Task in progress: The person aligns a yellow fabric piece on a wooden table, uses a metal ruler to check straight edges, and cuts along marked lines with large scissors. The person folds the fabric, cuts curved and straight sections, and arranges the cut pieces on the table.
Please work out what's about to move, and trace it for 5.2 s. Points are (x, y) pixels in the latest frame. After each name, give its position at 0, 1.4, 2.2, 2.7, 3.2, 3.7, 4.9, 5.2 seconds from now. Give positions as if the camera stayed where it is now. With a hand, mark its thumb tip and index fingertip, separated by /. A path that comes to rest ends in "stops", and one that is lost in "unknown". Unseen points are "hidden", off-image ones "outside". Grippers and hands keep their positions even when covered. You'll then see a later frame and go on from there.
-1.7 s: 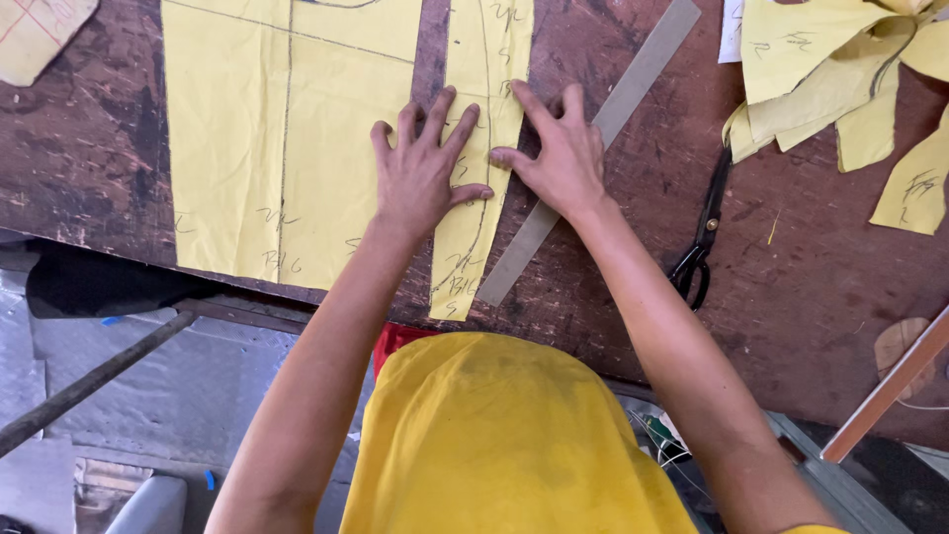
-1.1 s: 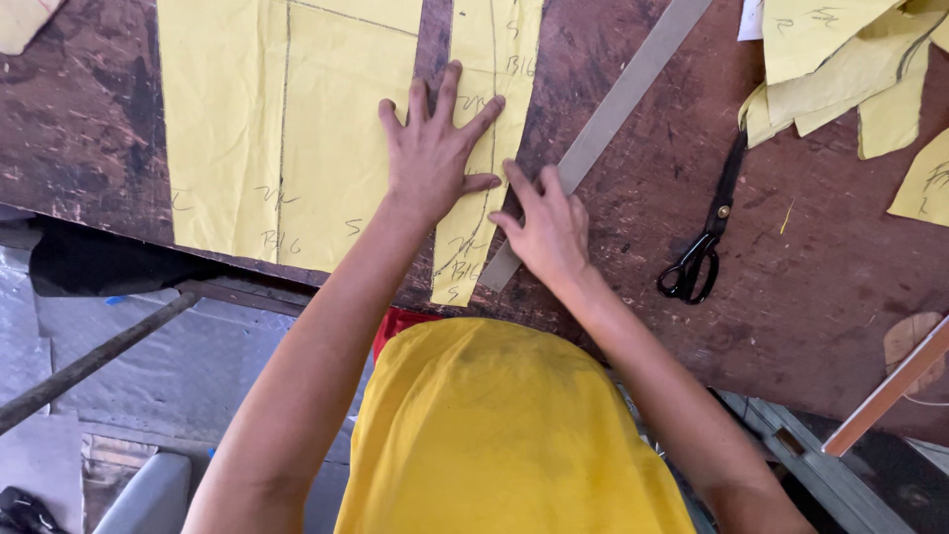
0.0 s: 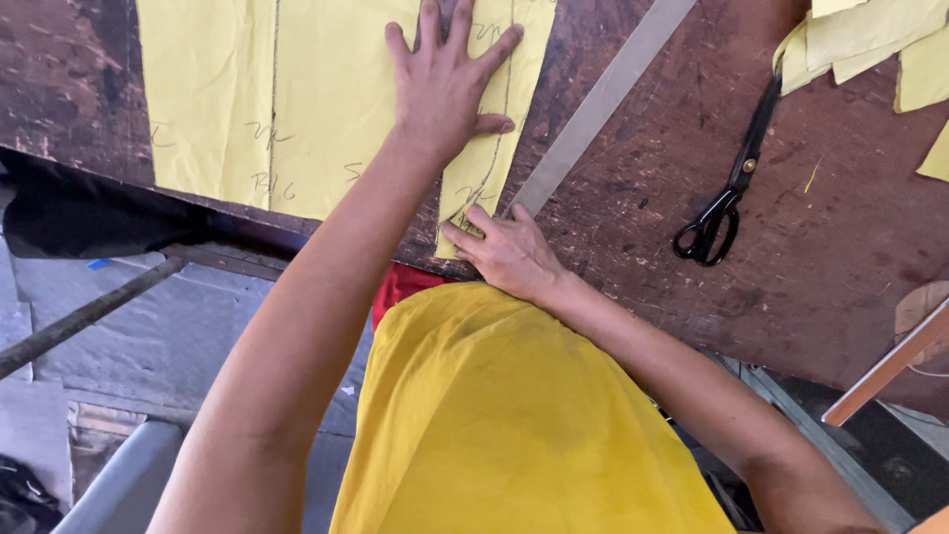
pointed curved yellow pattern piece: (488, 33) (488, 33) (479, 43) outside (480, 37) stops
left hand: (501, 129)/(514, 25) (446, 162)/(449, 63) (464, 190)/(478, 91) (515, 201)/(538, 104) (477, 82)/outside (467, 114)/outside (465, 212)/(470, 158) (434, 229)/(445, 172)
right hand: (459, 260)/(444, 232) (631, 216)/(647, 191) (659, 213)/(668, 198) (653, 211)/(667, 197) (681, 193)/(691, 179) (510, 109)/(560, 7) (652, 211)/(663, 203) (656, 207)/(662, 201)

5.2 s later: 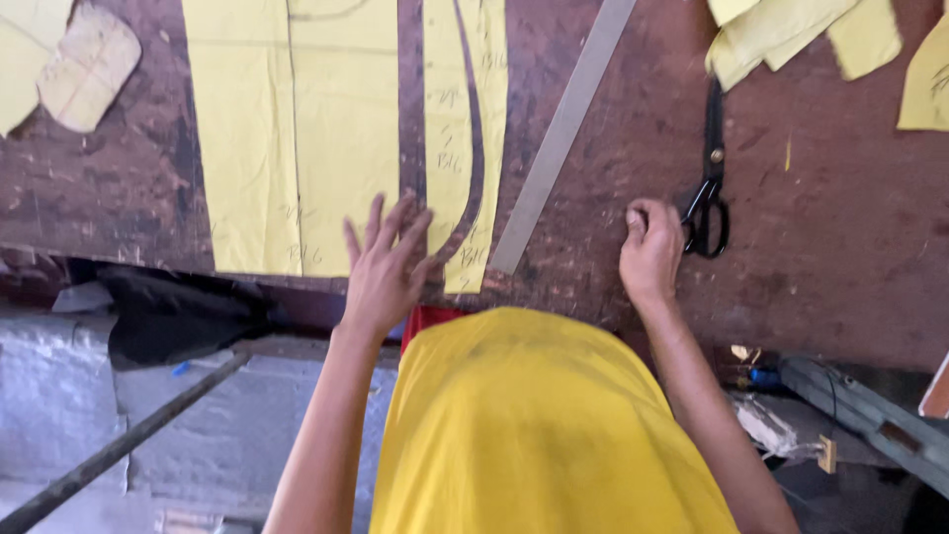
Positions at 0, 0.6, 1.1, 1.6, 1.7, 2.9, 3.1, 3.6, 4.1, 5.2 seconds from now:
pointed curved yellow pattern piece: (446, 101) (446, 101) (446, 101) (446, 101) (446, 101) (446, 101) (458, 119) (477, 93) hidden hidden
narrow yellow pattern strip with concave edge: (494, 96) (494, 96) (494, 96) (494, 96) (494, 96) (519, 141) (466, 141) (484, 79) hidden hidden
left hand: (432, 259)/(432, 208) (446, 278)/(485, 197) (446, 268)/(481, 184) (441, 275)/(486, 196) (444, 274)/(488, 193) (496, 66)/(500, 41) (465, 27)/outside outside outside (291, 371)/(270, 374)
right hand: (632, 211)/(635, 205) (480, 227)/(477, 215) (459, 256)/(456, 256) (473, 262)/(467, 264) (482, 269)/(477, 266) (614, 193)/(628, 171) (615, 196)/(627, 177) (616, 194)/(627, 177) (622, 202)/(631, 188) (532, 91)/(528, 79)

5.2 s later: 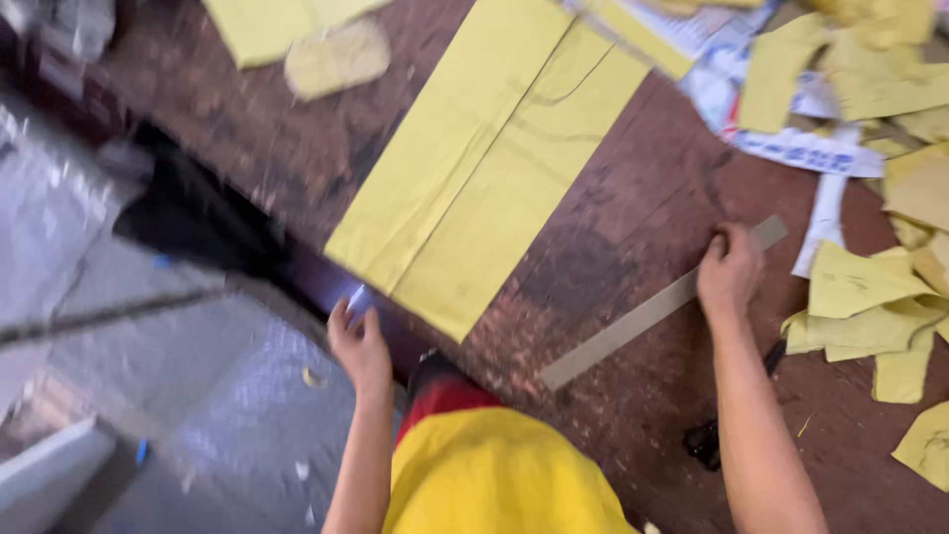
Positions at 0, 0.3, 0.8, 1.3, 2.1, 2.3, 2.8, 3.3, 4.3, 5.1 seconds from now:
large yellow rectangular pattern sheet: (486, 156) (486, 156) (484, 198) (459, 209) (247, 229) (307, 231) (450, 249) (519, 199) (501, 242) (534, 222)
left hand: (370, 310)/(344, 299) (384, 307)/(360, 294) (394, 301)/(344, 291) (359, 307)/(346, 292) outside outside (148, 380)/(131, 366) (352, 240)/(344, 230) (579, 231)/(580, 189) (720, 151)/(723, 112)
right hand: (715, 241)/(717, 230) (652, 136)/(670, 97) (566, 64)/(553, 41) (565, 78)/(534, 49) (523, 105)/(516, 34) (604, 108)/outside (768, 135)/(770, 121) (666, 89)/(667, 81) (644, 208)/(683, 181) (735, 194)/(769, 191)

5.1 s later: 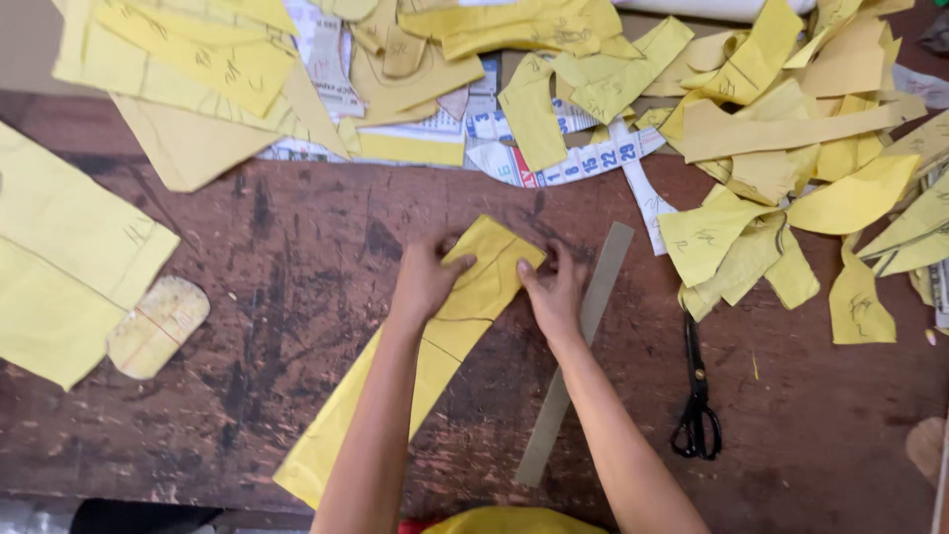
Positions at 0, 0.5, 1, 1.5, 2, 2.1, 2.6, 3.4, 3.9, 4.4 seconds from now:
large yellow rectangular pattern sheet: (423, 356) (416, 416) (405, 469) (399, 495) outside outside (415, 520) outside outside outside
left hand: (473, 259)/(457, 230) (391, 404)/(371, 378) (333, 502)/(321, 480) (291, 533)/(288, 503) (257, 491)/(254, 474) (274, 486)/(274, 463) (316, 494)/(309, 476) outside outside (394, 523)/(386, 508)
right hand: (520, 265)/(543, 243) (568, 359)/(571, 331) (596, 437)/(604, 414) (624, 455)/(632, 431) (629, 494)/(639, 464) (628, 493)/(635, 461) (675, 472)/(677, 448) outside outside unknown

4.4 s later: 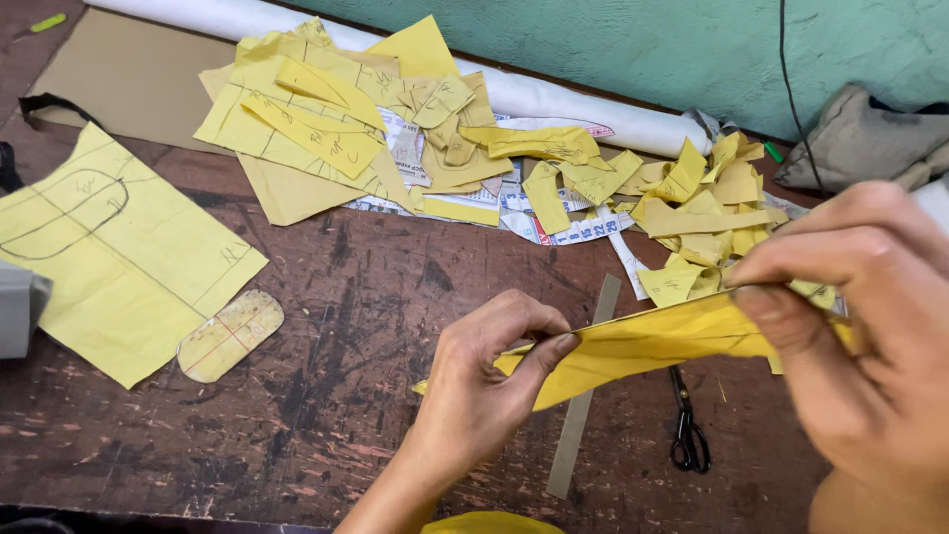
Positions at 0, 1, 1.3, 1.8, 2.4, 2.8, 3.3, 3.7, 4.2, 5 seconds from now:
large yellow rectangular pattern sheet: (615, 353) (656, 317) (669, 329) (655, 345) (606, 368) (506, 355) (379, 384) (375, 396) (381, 403) (373, 404)
left hand: (569, 342)/(565, 334) (629, 337)/(626, 290) (638, 316)/(643, 307) (634, 303)/(635, 286) (532, 309)/(535, 303) (543, 235)/(537, 230) (521, 345)/(517, 340) (498, 352)/(494, 339) (503, 399)/(489, 371) (507, 405)/(495, 368)
right hand: (742, 275)/(763, 270) (712, 279)/(718, 259) (703, 292)/(708, 265) (704, 310)/(705, 280) (756, 353)/(745, 307) (638, 354)/(627, 342) (530, 400)/(535, 378) (522, 416)/(514, 388) (526, 408)/(519, 383) (508, 394)/(507, 361)

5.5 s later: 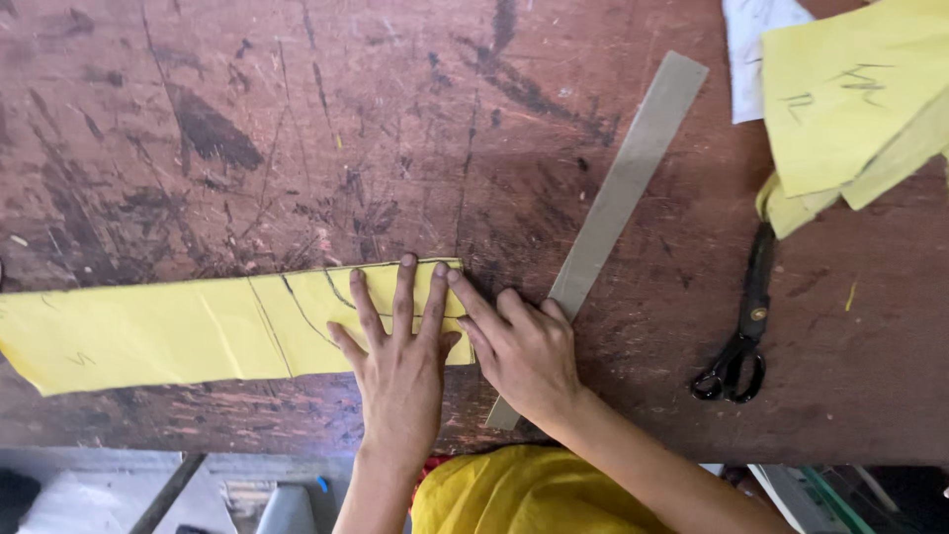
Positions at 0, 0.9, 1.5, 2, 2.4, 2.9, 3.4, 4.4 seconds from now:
large black scissors: (756, 314) (756, 314) (756, 314) (756, 314) (810, 280) (814, 329) (644, 295) (632, 293)
left hand: (441, 333)/(443, 266) (473, 333)/(407, 259) (480, 343)/(405, 256) (481, 343)/(402, 261) (485, 338)/(390, 269) (482, 338)/(400, 267) (482, 336)/(408, 259) (493, 328)/(389, 272)
right hand: (459, 323)/(453, 271) (478, 317)/(481, 256) (480, 327)/(473, 267) (745, 365)/(799, 334) (753, 361)/(798, 349) (884, 441)/(828, 386) (751, 355)/(708, 317) (742, 354)/(697, 313)

